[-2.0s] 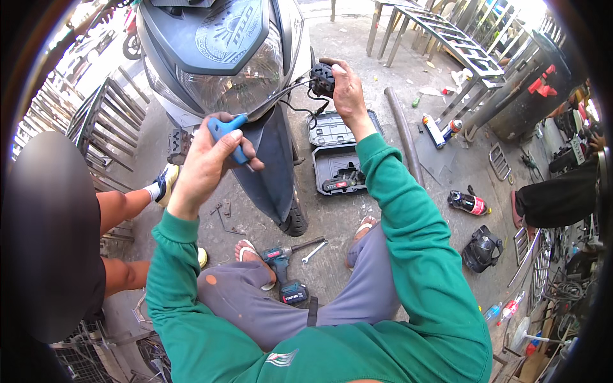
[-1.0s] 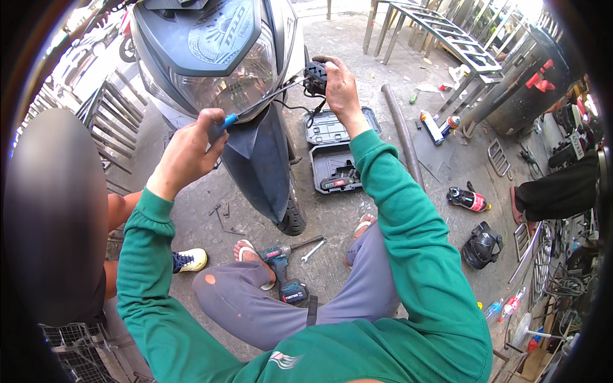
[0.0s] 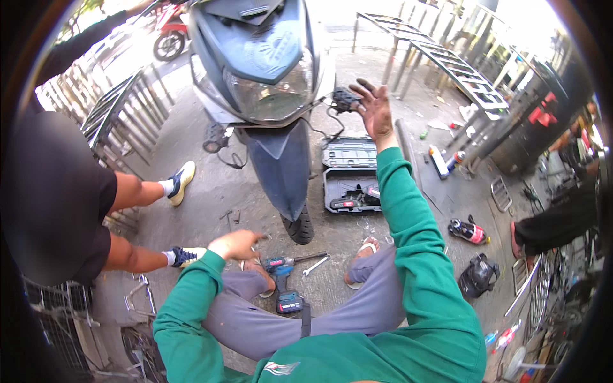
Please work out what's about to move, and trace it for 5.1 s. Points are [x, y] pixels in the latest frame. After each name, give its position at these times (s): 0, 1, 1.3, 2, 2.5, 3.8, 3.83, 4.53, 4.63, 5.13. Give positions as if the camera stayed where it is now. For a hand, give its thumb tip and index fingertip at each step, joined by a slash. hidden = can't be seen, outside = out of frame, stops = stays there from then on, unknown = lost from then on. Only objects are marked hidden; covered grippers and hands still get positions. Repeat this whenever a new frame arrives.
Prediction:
blue T-handle hex key: [272, 225] [309, 274] stops
black auxiliary scooter light: [345, 100] [343, 98] [341, 97] [342, 92] [346, 99] [373, 90] [373, 89] [365, 97] [361, 95] [348, 97]
black auxiliary scooter light: [215, 137] [218, 137] [218, 136] [216, 135] [210, 132] [227, 120] [227, 120] [217, 131] [215, 133] [214, 136]
left hand: [256, 251]/[261, 237] [200, 128]/[214, 117] [202, 124]/[215, 115] [196, 126]/[209, 115] [224, 124]/[219, 116] [242, 123]/[231, 109] [242, 124]/[230, 109] [238, 127]/[223, 113] [240, 130]/[220, 113] [233, 132]/[209, 120]
right hand: [382, 87]/[356, 80] [353, 83]/[345, 86] [349, 82]/[343, 89] [324, 90]/[340, 83] [345, 92]/[345, 83] [380, 75]/[374, 74] [381, 74]/[375, 73] [363, 86]/[375, 76] [357, 86]/[367, 76] [337, 93]/[349, 83]

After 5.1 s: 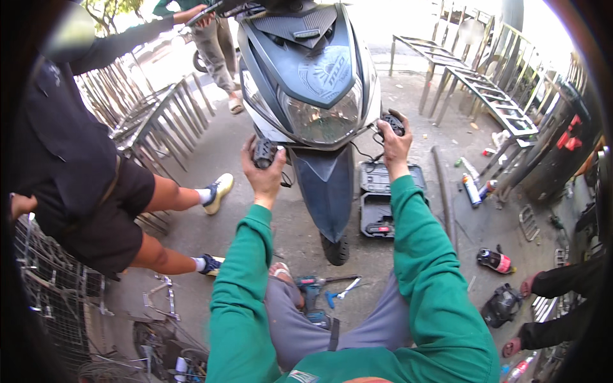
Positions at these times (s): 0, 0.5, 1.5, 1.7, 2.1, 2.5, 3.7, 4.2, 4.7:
right hand: [382, 120]/[393, 111] [381, 122]/[385, 114] [381, 121]/[397, 110] [380, 122]/[408, 109] [380, 122]/[399, 108] [380, 121]/[391, 111] [381, 124]/[385, 116] stops

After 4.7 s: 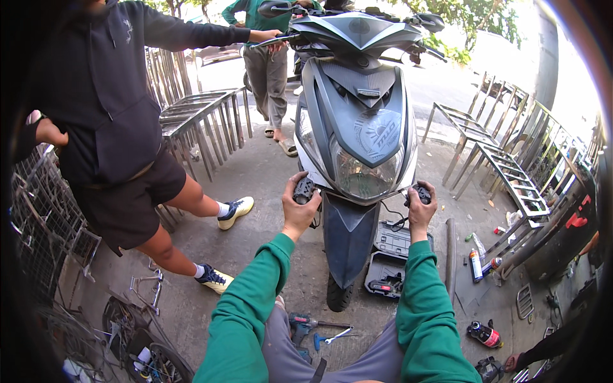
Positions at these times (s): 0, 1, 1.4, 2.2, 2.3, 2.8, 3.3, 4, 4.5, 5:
black auxiliary scooter light: [305, 191] [298, 188] [297, 187] [299, 185] [299, 184] [298, 183] [295, 176] [293, 183] stops
left hand: [316, 191]/[308, 174] [311, 189]/[303, 172] [313, 191]/[298, 171] [315, 189]/[306, 176] [315, 189]/[307, 176] [314, 188]/[306, 175] [308, 183]/[300, 169] [309, 189]/[300, 171] [281, 173]/[295, 164] [283, 171]/[295, 164]
right hand: [412, 188]/[418, 182] [407, 190]/[411, 184] [405, 188]/[412, 179] [408, 189]/[416, 178] [407, 190]/[415, 177] [407, 190]/[412, 181] [407, 188]/[411, 179] [400, 193]/[413, 175] [414, 183]/[425, 175] [407, 180]/[413, 178]

